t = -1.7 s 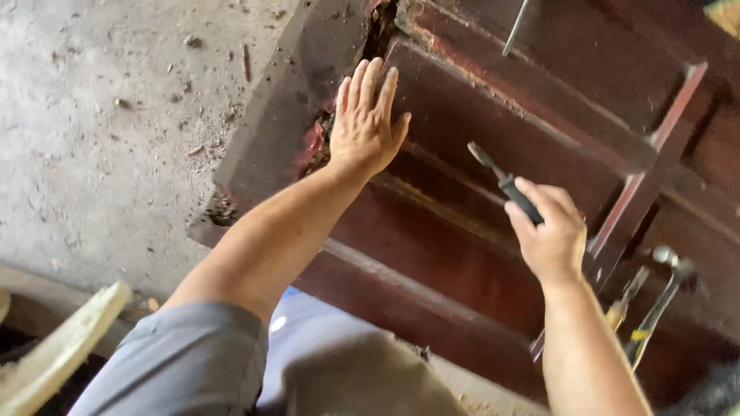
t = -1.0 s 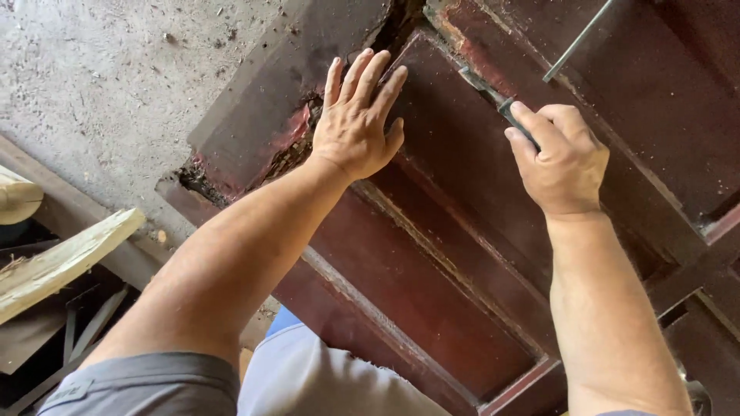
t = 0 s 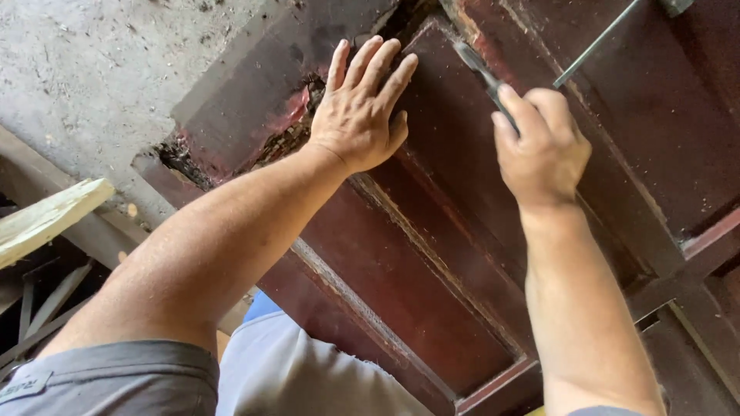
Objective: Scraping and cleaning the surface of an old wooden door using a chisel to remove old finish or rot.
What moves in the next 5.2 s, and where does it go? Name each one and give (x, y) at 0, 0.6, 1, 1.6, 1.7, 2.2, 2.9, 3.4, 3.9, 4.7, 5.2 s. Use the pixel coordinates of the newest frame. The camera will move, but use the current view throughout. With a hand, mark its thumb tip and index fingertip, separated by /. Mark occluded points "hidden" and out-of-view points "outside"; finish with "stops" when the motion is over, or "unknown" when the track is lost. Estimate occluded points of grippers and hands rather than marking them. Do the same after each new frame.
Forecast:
chisel with dark handle: (493, 88) (495, 92) (493, 93) (481, 72) (488, 89) (473, 65) (484, 82) (470, 60) (503, 97) (508, 106) (501, 93)
right hand: (503, 111)/(505, 93) (509, 120)/(507, 100) (506, 120)/(505, 102) (493, 99)/(493, 77) (500, 117)/(501, 100) (490, 89)/(487, 68) (498, 107)/(496, 87) (481, 83)/(480, 61) (517, 117)/(516, 100) (521, 129)/(521, 113) (512, 115)/(512, 96)

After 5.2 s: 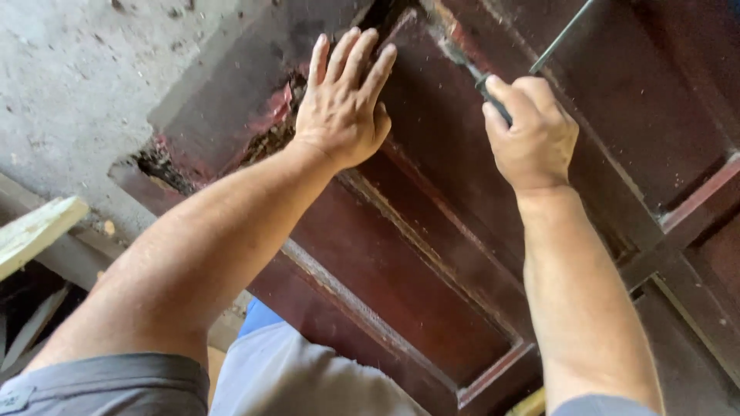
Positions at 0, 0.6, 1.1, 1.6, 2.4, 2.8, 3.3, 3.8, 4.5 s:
chisel with dark handle: (481, 81) (528, 139) (505, 114) (488, 89) (509, 221) (456, 175) (453, 70) (482, 77) (485, 66)
left hand: (387, 113)/(393, 45) (386, 113)/(395, 47) (385, 110)/(393, 48) (385, 108)/(393, 46) (405, 125)/(401, 75) (445, 209)/(453, 185) (435, 73)/(452, 60) (471, 69)/(481, 73) (459, 55)/(485, 50)
right hand: (493, 102)/(492, 84) (541, 155)/(542, 146) (514, 137)/(518, 119) (498, 118)/(503, 92) (489, 256)/(512, 240) (403, 238)/(450, 201) (515, 248)/(540, 238) stops

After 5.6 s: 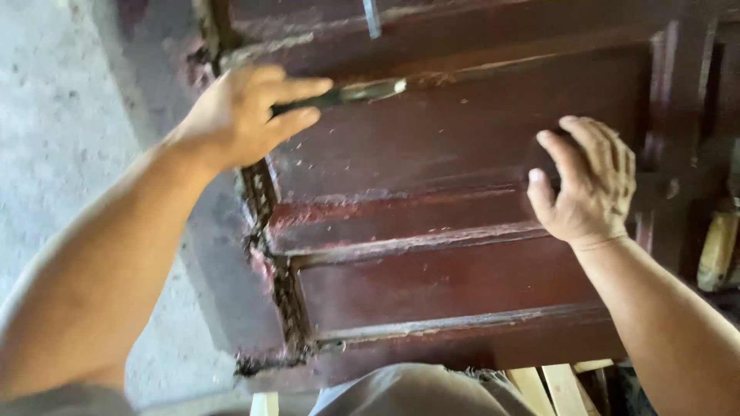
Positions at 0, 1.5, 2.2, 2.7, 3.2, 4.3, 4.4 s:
chisel with dark handle: (333, 97) (397, 334) (358, 242) (444, 153) (564, 149) (345, 142) (397, 151)
left hand: (311, 114)/(324, 85) (380, 380)/(393, 349) (354, 271)/(342, 250) (426, 178)/(426, 149) (529, 173)/(520, 140) (341, 164)/(314, 120) (393, 173)/(375, 130)

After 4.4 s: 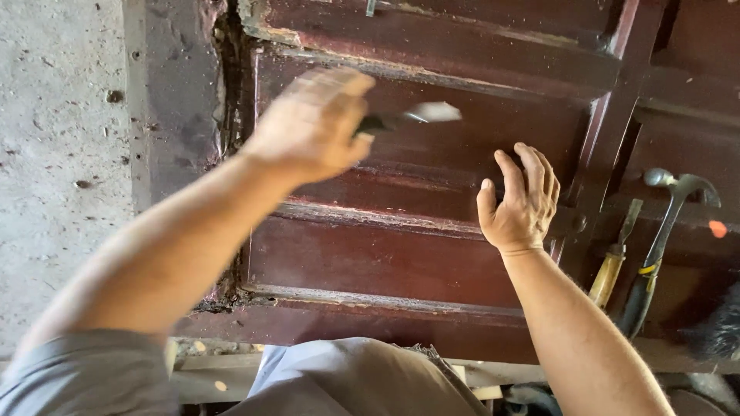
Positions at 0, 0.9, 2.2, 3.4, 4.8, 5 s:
chisel with dark handle: (379, 121) (315, 86) (417, 192) (423, 80) (363, 67) (343, 69)
left hand: (371, 138)/(364, 99) (301, 114)/(274, 85) (444, 212)/(428, 206) (405, 186)/(389, 150) (398, 185)/(382, 148) (396, 186)/(382, 148)
right hand: (489, 179)/(498, 155) (490, 180)/(496, 157) (441, 224)/(464, 181) (441, 87)/(440, 75) (386, 71)/(375, 60) (375, 70)/(360, 61)

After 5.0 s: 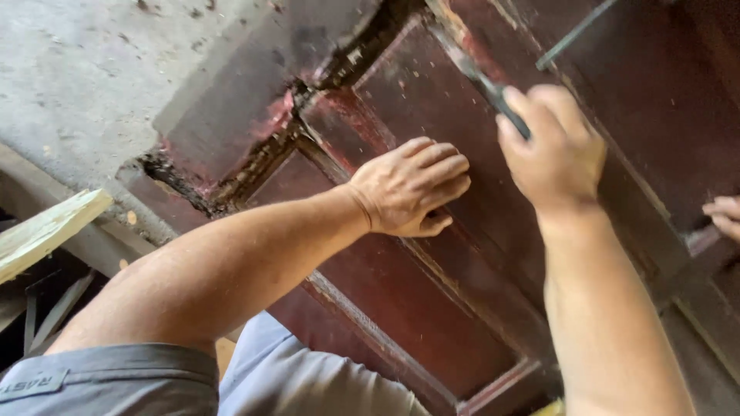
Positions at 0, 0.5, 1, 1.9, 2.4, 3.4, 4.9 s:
chisel with dark handle: (489, 89) (464, 56) (454, 54) (469, 226) (306, 91) (325, 67) (345, 46)
left hand: (452, 219)/(466, 180) (447, 222)/(462, 179) (445, 223)/(457, 178) (435, 241)/(446, 221) (307, 141)/(311, 83) (318, 105)/(333, 57) (333, 82)/(344, 35)
right hand: (513, 111)/(511, 94) (478, 80)/(478, 60) (466, 83)/(468, 61) (453, 269)/(480, 249) (417, 161)/(450, 130) (431, 146)/(465, 116) (427, 139)/(467, 114)

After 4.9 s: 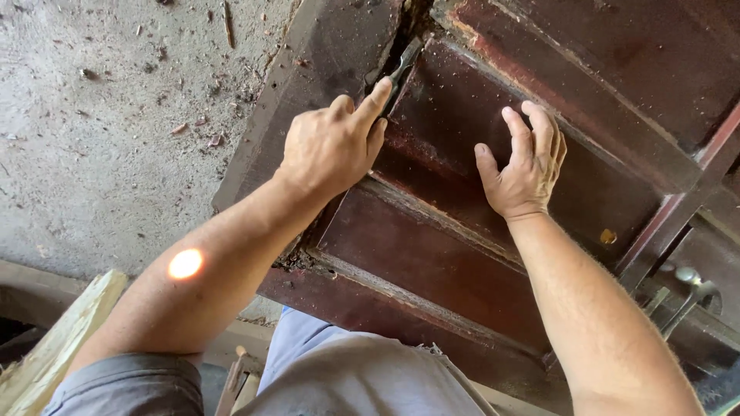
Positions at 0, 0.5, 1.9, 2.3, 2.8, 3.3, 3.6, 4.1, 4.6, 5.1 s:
chisel with dark handle: (390, 86) (398, 78) (391, 89) (391, 90) (393, 78) (361, 122) (356, 132) (387, 72) (345, 122) (365, 121)
left hand: (386, 121)/(385, 76) (392, 118)/(394, 70) (389, 127)/(388, 82) (388, 122)/(391, 78) (393, 111)/(392, 67) (350, 155)/(352, 126) (351, 148)/(349, 122) (381, 78)/(384, 60) (346, 126)/(350, 105) (358, 135)/(354, 114)

